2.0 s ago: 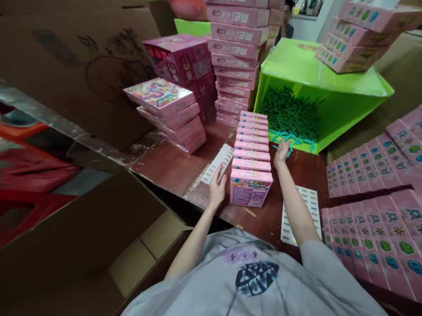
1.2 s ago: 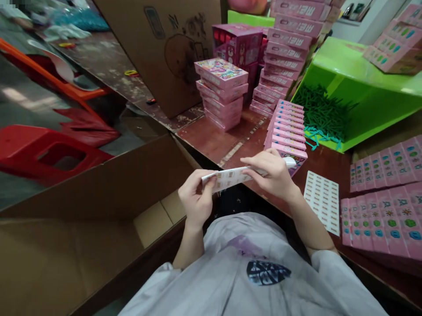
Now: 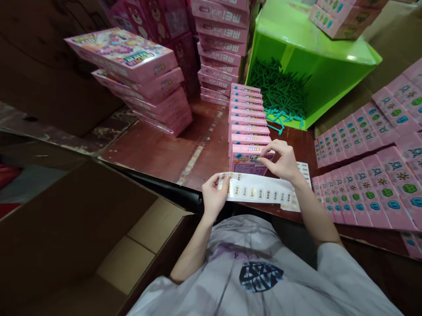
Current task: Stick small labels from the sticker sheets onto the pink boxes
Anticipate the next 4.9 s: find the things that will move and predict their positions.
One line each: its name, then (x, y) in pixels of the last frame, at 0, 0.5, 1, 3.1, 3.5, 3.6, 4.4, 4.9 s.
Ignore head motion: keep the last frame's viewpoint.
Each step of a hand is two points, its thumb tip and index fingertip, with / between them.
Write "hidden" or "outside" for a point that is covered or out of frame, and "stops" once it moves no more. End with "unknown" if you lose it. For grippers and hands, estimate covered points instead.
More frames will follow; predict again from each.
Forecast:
folded white sticker sheet: (257, 189) (256, 190) (248, 185) hidden (227, 120) (231, 114) (244, 125) (220, 131)
row of upright pink boxes: (249, 126) (249, 126) (249, 126) hidden hidden (247, 145) stops
left hand: (230, 176)/(230, 175) (236, 176)/(236, 176) (239, 177)/(241, 178) unknown
right hand: (258, 158)/(263, 158) (250, 169)/(248, 159) (250, 175)/(251, 177) unknown

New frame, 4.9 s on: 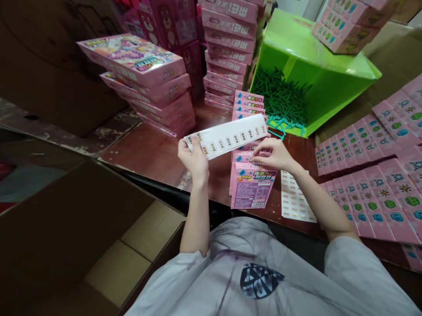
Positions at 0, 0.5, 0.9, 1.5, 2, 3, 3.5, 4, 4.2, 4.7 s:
folded white sticker sheet: (226, 137) (224, 133) (248, 151) (212, 130) (238, 134) (198, 136) (208, 138) (223, 157) (229, 162) (227, 160)
left hand: (194, 133)/(196, 141) (191, 133)/(194, 142) (238, 144)/(239, 147) (170, 140)/(178, 148) (193, 142)/(203, 145) (143, 156)/(158, 157) (148, 151)/(167, 157) (188, 149)/(175, 138) (202, 161)/(184, 147) (198, 161)/(193, 153)
right hand: (252, 158)/(254, 158) (264, 147)/(265, 135) (241, 140)/(240, 141) (257, 143)/(260, 142) (264, 129)/(263, 123) (258, 126)/(259, 125) (257, 126)/(259, 107) (261, 134)/(264, 136) (263, 138)/(267, 145) (268, 147)/(268, 143)

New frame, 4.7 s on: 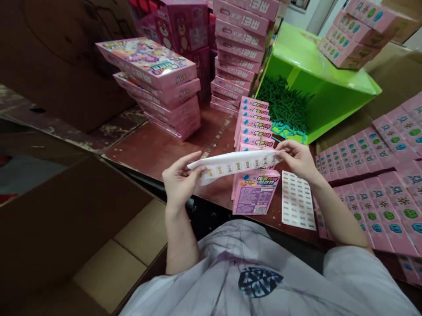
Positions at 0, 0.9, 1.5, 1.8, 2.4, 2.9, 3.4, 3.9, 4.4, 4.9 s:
folded white sticker sheet: (234, 164) (226, 175) (222, 169) (221, 166) (224, 163) (228, 161) (223, 159) (228, 154) (232, 154) (233, 157)
left hand: (206, 164)/(201, 156) (198, 168)/(193, 169) (197, 161)/(189, 160) (195, 160)/(187, 159) (202, 153)/(192, 152) (204, 151)/(196, 150) (199, 149)/(189, 149) (206, 144)/(196, 143) (209, 144)/(201, 145) (208, 145)/(201, 147)
right hand: (274, 154)/(274, 150) (279, 163)/(279, 156) (269, 121)/(272, 123) (258, 128)/(260, 126) (254, 141)/(251, 139) (259, 134)/(258, 137) (258, 121)/(258, 115) (245, 135)/(245, 137) (249, 132)/(250, 136) (250, 136)/(250, 140)

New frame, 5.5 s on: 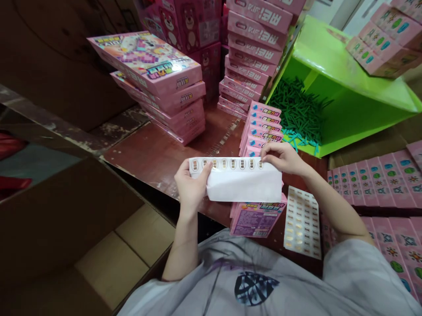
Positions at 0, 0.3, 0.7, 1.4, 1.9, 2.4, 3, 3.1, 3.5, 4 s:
folded white sticker sheet: (237, 178) (228, 175) (216, 176) (222, 176) (225, 181) (211, 175) (220, 176) (223, 176) (226, 180) (206, 174)
left hand: (212, 162)/(205, 163) (203, 160)/(195, 162) (190, 163)/(181, 166) (197, 163)/(187, 166) (196, 166)/(187, 169) (183, 164)/(173, 168) (192, 162)/(182, 164) (194, 162)/(184, 164) (199, 165)/(190, 168) (177, 167)/(168, 170)
right hand: (261, 159)/(261, 163) (278, 124)/(281, 127) (266, 124)/(269, 121) (243, 157)/(240, 157) (257, 138)/(257, 141) (267, 113)/(269, 112) (240, 134)/(236, 132) (232, 151)/(229, 149) (235, 160)/(236, 160) (265, 100)/(269, 98)

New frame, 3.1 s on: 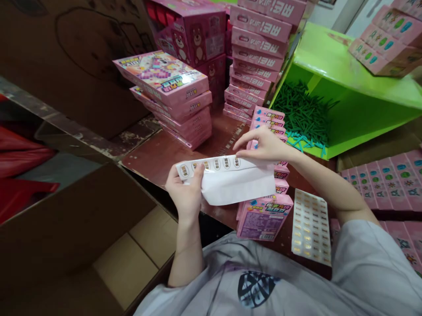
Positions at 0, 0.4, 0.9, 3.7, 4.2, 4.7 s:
folded white sticker sheet: (229, 178) (232, 182) (213, 177) (209, 177) stops
row of upright pink boxes: (267, 169) (267, 169) (267, 169) (275, 149) (275, 148) (265, 148)
left hand: (202, 164)/(194, 167) (207, 168)/(198, 170) (187, 170)/(179, 173) (268, 190)/(268, 186) (272, 145)/(274, 159) (267, 102)/(272, 115)
right hand: (237, 154)/(234, 152) (240, 162)/(241, 162) (268, 104)/(273, 103) unknown

